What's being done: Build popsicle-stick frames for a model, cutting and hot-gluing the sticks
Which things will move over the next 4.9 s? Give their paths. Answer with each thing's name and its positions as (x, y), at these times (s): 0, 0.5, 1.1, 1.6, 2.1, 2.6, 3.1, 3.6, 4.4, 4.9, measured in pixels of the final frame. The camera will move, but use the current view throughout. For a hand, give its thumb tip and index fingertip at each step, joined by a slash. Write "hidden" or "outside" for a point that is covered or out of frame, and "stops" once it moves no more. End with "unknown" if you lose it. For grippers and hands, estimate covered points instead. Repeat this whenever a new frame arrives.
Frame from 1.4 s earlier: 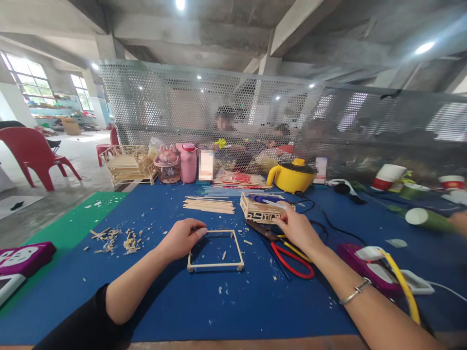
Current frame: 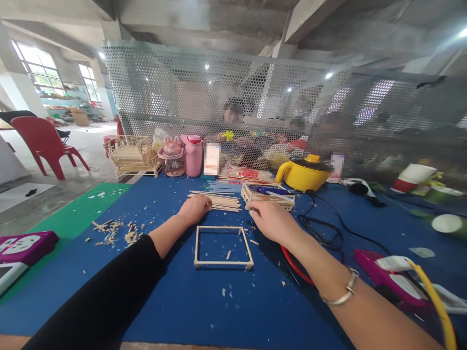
thin wooden stick: hidden (211, 205) (225, 229) (218, 255) (225, 259) (221, 259) (222, 258) (222, 258) (222, 255) (221, 250)
left hand: (210, 207)/(211, 206) (193, 203)/(196, 204) (185, 222)/(189, 219) (195, 259)/(200, 247) (197, 259)/(202, 258) (195, 264)/(201, 255) (195, 264)/(200, 258) (194, 265)/(201, 260) (196, 259)/(201, 254) (196, 255)/(202, 250)
right hand: (252, 211)/(246, 210) (228, 211)/(227, 205) (247, 229)/(246, 235) (242, 254)/(241, 262) (263, 248)/(254, 248) (250, 260)/(243, 258) (251, 260)/(244, 258) (250, 259)/(246, 260) (250, 254)/(244, 256) (248, 251)/(244, 255)

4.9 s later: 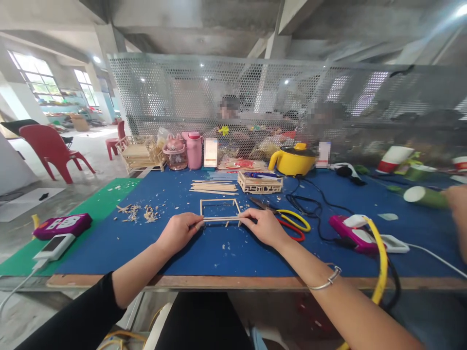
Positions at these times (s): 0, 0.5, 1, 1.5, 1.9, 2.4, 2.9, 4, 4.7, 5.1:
right hand: (242, 218)/(239, 222) (241, 217)/(238, 220) (241, 217)/(237, 218) (244, 221)/(238, 217) (242, 220)/(238, 219) (245, 220)/(239, 218) (228, 190)/(227, 190) unknown

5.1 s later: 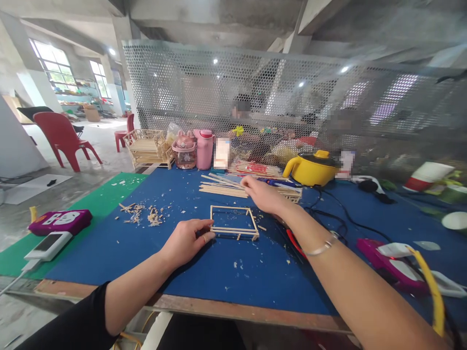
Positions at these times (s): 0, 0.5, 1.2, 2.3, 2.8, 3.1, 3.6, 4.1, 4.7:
pair of thin wooden sticks: (225, 181) (241, 223) (241, 224) (238, 228) stops
left hand: (213, 233)/(215, 223) (211, 233)/(211, 217) (210, 228)/(212, 225) (205, 229)/(210, 218) (206, 231)/(212, 220) (212, 225)/(212, 215) (212, 225)/(212, 211) (216, 225)/(212, 213) (210, 217)/(207, 205)
right hand: (245, 191)/(241, 191) (264, 226)/(261, 229) (265, 224)/(260, 226) (262, 229)/(252, 228) (264, 231)/(255, 230) (259, 231)/(252, 229) (259, 231)/(250, 230) (264, 234)/(252, 232) (257, 236)/(248, 230)

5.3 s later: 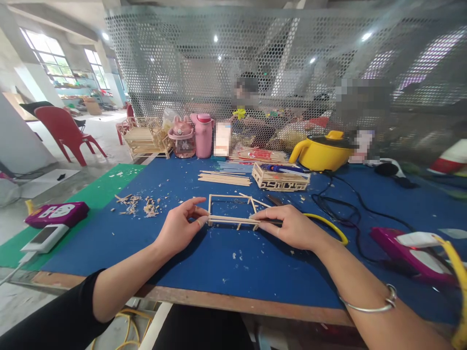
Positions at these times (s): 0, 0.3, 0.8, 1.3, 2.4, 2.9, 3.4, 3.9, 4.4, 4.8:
thin wooden stick: (233, 221) (233, 221) (233, 221) (233, 221) (232, 193) (242, 192) (204, 196) stops
pair of thin wooden sticks: (237, 219) (240, 218) (260, 219) (245, 220) (252, 194) (264, 197) (247, 203) (239, 215) stops
left hand: (208, 217)/(206, 200) (204, 219)/(207, 206) (238, 213)/(242, 201) (218, 181)/(219, 179) (227, 210)/(228, 215) (234, 209)/(236, 207) (197, 196)/(196, 197) (210, 203)/(212, 205) (216, 209)/(215, 213) (218, 211)/(214, 214)
right hand: (259, 223)/(250, 221) (271, 220)/(257, 207) (275, 208)/(266, 201) (267, 221)/(262, 207) (279, 202)/(273, 204) (283, 200)/(275, 202) (271, 209)/(264, 211) (267, 219)/(260, 221) stops

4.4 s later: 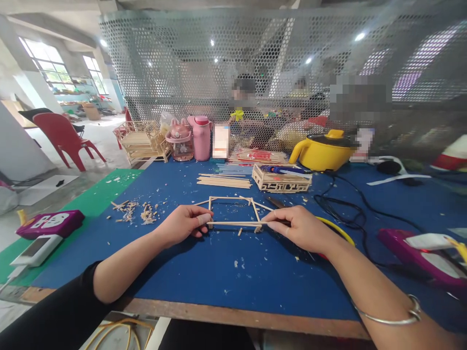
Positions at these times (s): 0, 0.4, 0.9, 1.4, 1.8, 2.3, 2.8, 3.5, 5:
rectangular wooden stick frame: (233, 213) (233, 213) (233, 213) (233, 213) (233, 213) (233, 213) (234, 214) (217, 201) (215, 198)
thin wooden stick: (204, 202) (202, 203) (203, 204) (202, 204) (203, 203) (204, 202) (206, 202) (191, 193) (183, 196)
pair of thin wooden sticks: (238, 224) (239, 223) (238, 223) (237, 223) (237, 222) (244, 211) (265, 204) (265, 198) (237, 187)
left hand: (215, 215)/(214, 218) (217, 217)/(213, 219) (217, 222)/(213, 223) (217, 221)/(214, 224) (213, 228)/(211, 218) (210, 226)/(209, 219) (209, 217)/(210, 213) (199, 209)/(202, 209) (225, 193)/(223, 160)
right hand: (267, 223)/(261, 226) (268, 224)/(262, 227) (269, 224)/(261, 227) (263, 223)/(260, 230) (264, 222)/(258, 228) (273, 214)/(267, 219) (289, 208)/(285, 215) (285, 207)/(282, 216) (244, 203)/(243, 214)

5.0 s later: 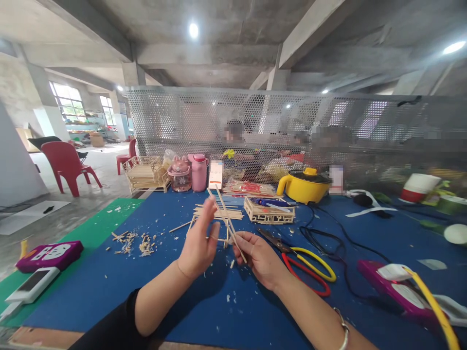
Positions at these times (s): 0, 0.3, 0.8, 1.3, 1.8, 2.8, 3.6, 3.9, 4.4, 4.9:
red-handled scissors: (292, 262) (292, 262) (292, 262) (292, 262) (292, 262) (296, 252) (302, 254) stops
yellow-handled scissors: (296, 251) (296, 251) (296, 251) (296, 251) (296, 251) (309, 252) (301, 245) stops
dark metal cutting pliers: hidden hidden hidden hidden hidden (282, 262) (287, 227) (279, 226) (270, 244) (270, 244)
pair of thin wooden sticks: (226, 220) (217, 228) (214, 226) (216, 230) (234, 255) (234, 242) (234, 252) (232, 246) (236, 262) (231, 274)
left hand: (217, 226)/(215, 198) (206, 207)/(200, 188) (201, 203)/(199, 200) (202, 209)/(199, 201) (232, 254)/(230, 265) (225, 247)/(228, 254) (226, 254)/(226, 262) (226, 248)/(226, 254) (227, 264)/(232, 265) (230, 278)/(230, 277)
right hand: (232, 235)/(232, 244) (224, 242)/(224, 253) (226, 243)/(227, 253) (234, 239)/(231, 248) (236, 253)/(233, 259) (310, 257)/(298, 244) (294, 245)/(297, 261) (287, 250)/(297, 267) (252, 262)/(252, 244) (244, 276)/(236, 277)

